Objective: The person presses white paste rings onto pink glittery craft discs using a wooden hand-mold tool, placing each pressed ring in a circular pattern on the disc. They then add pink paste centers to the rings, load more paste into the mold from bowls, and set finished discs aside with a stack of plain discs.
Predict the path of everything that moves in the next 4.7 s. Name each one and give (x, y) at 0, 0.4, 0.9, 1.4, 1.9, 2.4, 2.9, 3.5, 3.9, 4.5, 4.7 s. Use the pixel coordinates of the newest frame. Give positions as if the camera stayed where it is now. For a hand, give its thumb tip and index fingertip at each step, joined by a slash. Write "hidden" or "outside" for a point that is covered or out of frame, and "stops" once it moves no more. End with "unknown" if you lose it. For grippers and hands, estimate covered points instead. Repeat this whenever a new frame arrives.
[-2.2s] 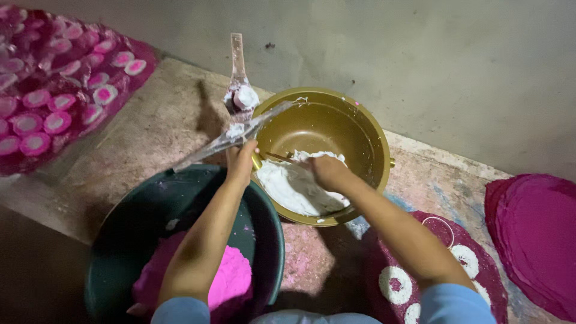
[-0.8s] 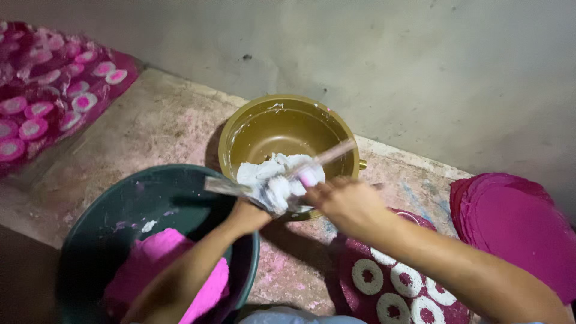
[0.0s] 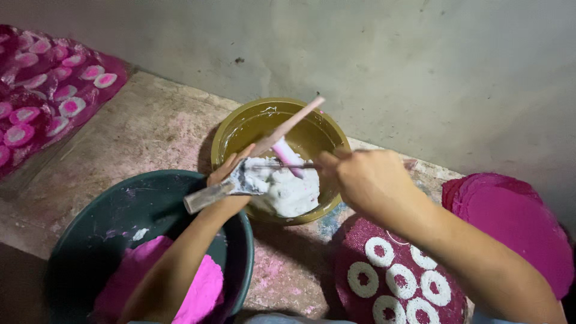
wooden hand press with brass barrel for white paste: (252, 168) (246, 165) (240, 166) (252, 165) (239, 147) (217, 128) (327, 227) outside outside outside outside
spatula smeared with white paste: (297, 166) (281, 175) (297, 167) (299, 174) (277, 184) (279, 191) (279, 198) stops
thin white guide ring: (400, 236) (400, 236) (400, 236) (400, 236) (400, 236) (400, 236) (400, 236) (400, 236) (395, 233) (345, 241) (337, 273)
glittery pink disc with paste rings: (400, 274) (400, 274) (400, 274) (400, 274) (400, 274) (400, 274) (400, 274) (400, 274) (386, 285) (387, 281) (383, 295)
left hand: (266, 180)/(259, 149) (264, 171)/(254, 143) (260, 173)/(260, 151) (261, 167)/(253, 141) (249, 153)/(227, 120) (232, 139)/(226, 132) (310, 258)/(321, 238) outside (392, 243)/(395, 228) (329, 265)/(324, 250) (326, 314)/(324, 291)
right hand: (333, 177)/(329, 166) (312, 185)/(306, 173) (345, 181)/(334, 168) (323, 194)/(316, 181) (291, 201)/(281, 183) (287, 203)/(276, 188) (392, 206)/(384, 163) outside outside outside outside

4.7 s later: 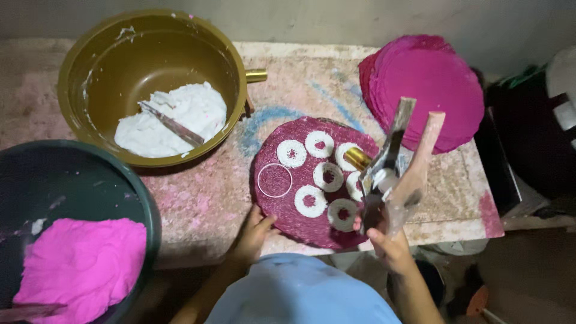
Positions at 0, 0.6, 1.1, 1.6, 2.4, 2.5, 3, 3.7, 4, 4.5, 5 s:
wooden hand press with brass barrel for white paste: (389, 180) (422, 202) (369, 190) (319, 207) (308, 178) (314, 175) (298, 172) (321, 168) (328, 165) (402, 201) (438, 207)
thin white guide ring: (275, 180) (290, 186) (292, 188) (293, 189) (294, 192) (294, 192) (294, 192) (294, 192) (296, 191) (297, 188) (293, 191)
glittery pink disc with paste rings: (315, 182) (330, 174) stops
left hand: (272, 217)/(268, 199) (313, 228)/(320, 230) (295, 213)/(279, 168) (247, 148)/(293, 133) (249, 138)/(260, 145) (256, 134)/(265, 141) (237, 126)/(247, 137) (277, 156)/(289, 157) (304, 196)/(300, 173) (312, 192)/(309, 187) (299, 184)/(298, 182)
right hand: (372, 234)/(366, 205) (393, 250)/(392, 224) (371, 244)/(360, 226) (359, 232)/(333, 250) (332, 188)/(343, 209) (335, 187)/(352, 204) (317, 187)/(331, 208) (337, 189)/(344, 186) (338, 189)/(341, 174) (411, 240)/(387, 221) (437, 245)/(412, 219)

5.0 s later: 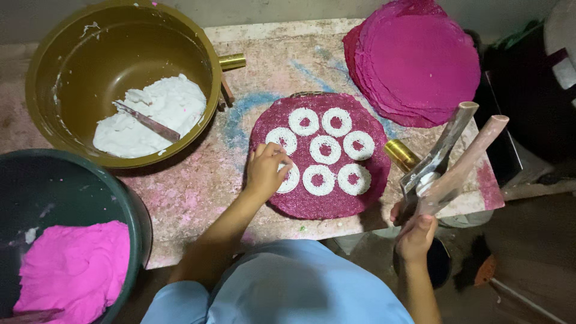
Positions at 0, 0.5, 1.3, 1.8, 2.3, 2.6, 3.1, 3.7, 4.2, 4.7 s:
wooden hand press with brass barrel for white paste: (432, 180) (456, 167) (408, 158) (408, 158) (408, 158) (408, 158) (408, 158) (408, 158) (408, 158) hidden
wooden hand press with brass barrel for pink paste: (228, 64) (228, 64) (228, 64) (234, 46) (284, 145) (286, 151) (287, 152) (297, 141) (139, 252) outside
thin white guide ring: (283, 176) (283, 175) (223, 196) (217, 190) stops
left hand: (289, 169)/(288, 166) (293, 196)/(275, 152) (237, 213)/(207, 180) (235, 185)/(215, 160) (237, 87)/(255, 91) (244, 105)/(252, 122) (246, 104)/(254, 121) (273, 150)/(265, 138) (239, 235)/(247, 223) outside/(83, 308)
right hand: (432, 220)/(407, 195) (431, 191)/(438, 198) (254, 91)/(261, 78) (267, 69)/(256, 60) (334, 146)/(331, 175) (324, 153)/(335, 169) (322, 152)/(330, 161) (330, 146)/(334, 162) (260, 243)/(278, 196) (112, 313)/(133, 266)

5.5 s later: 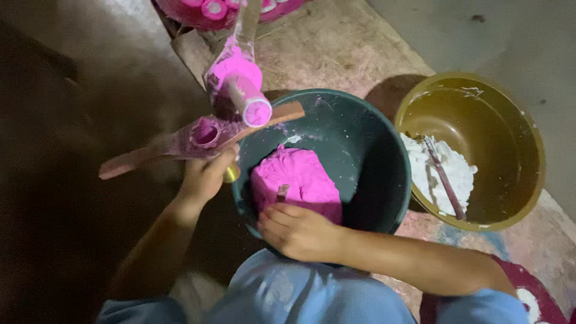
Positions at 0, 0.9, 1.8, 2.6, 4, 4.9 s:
wooden hand press with brass barrel for pink paste: (220, 112) (235, 130) (304, 163) (274, 137) (268, 126) (383, 191)
brown wooden stick for pink paste: (281, 198) (297, 196) hidden (342, 158) (305, 175) (272, 172)
left hand: (232, 152)/(236, 150) (247, 154)/(248, 152) (305, 186)/(311, 154) (284, 154)/(282, 129) (279, 142)/(262, 108) (353, 230)/(366, 226)
right hand: (282, 242)/(268, 223) (303, 206)/(294, 195) (323, 191)/(327, 185) (380, 182)/(378, 171) (313, 188)/(305, 160) (481, 212)/(430, 146)

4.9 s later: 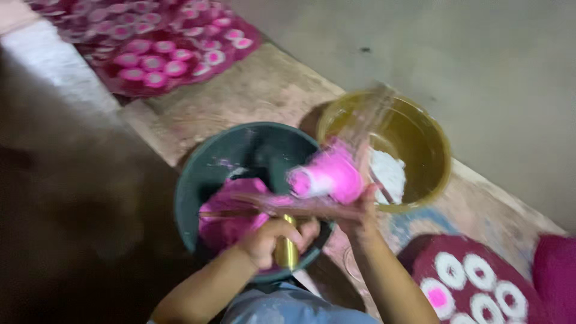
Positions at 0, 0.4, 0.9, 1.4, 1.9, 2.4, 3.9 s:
wooden hand press with brass barrel for pink paste: (311, 193) outside outside outside outside outside outside
left hand: (297, 235)/(308, 229) outside outside (484, 285)/(508, 285) (450, 266)/(462, 275) (483, 287)/(500, 291) (475, 249)/(485, 260)
right hand: (379, 187)/(337, 148) outside outside outside outside outside outside

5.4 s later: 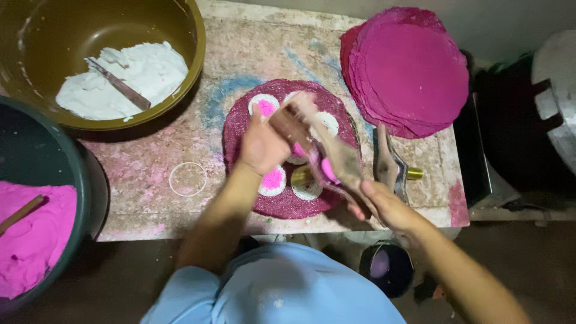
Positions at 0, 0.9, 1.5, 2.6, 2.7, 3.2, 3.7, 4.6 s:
wooden hand press with brass barrel for pink paste: (331, 160) (323, 164) (342, 147) (336, 109) (325, 107) (306, 91) (307, 85) (417, 143)
left hand: (255, 111)/(293, 99) (265, 102)/(289, 117) (291, 89)/(305, 104) (283, 57)/(299, 70) (278, 49)/(296, 63) (252, 37)/(268, 51) (264, 53)/(291, 63) (223, 165)/(212, 148)
right hand: (366, 182)/(348, 202) (350, 174)/(348, 193) (365, 156)/(366, 173) (358, 119)/(358, 123) (352, 116)/(350, 135) (326, 98)/(332, 113) (334, 100)/(339, 118) (417, 161)/(434, 166)

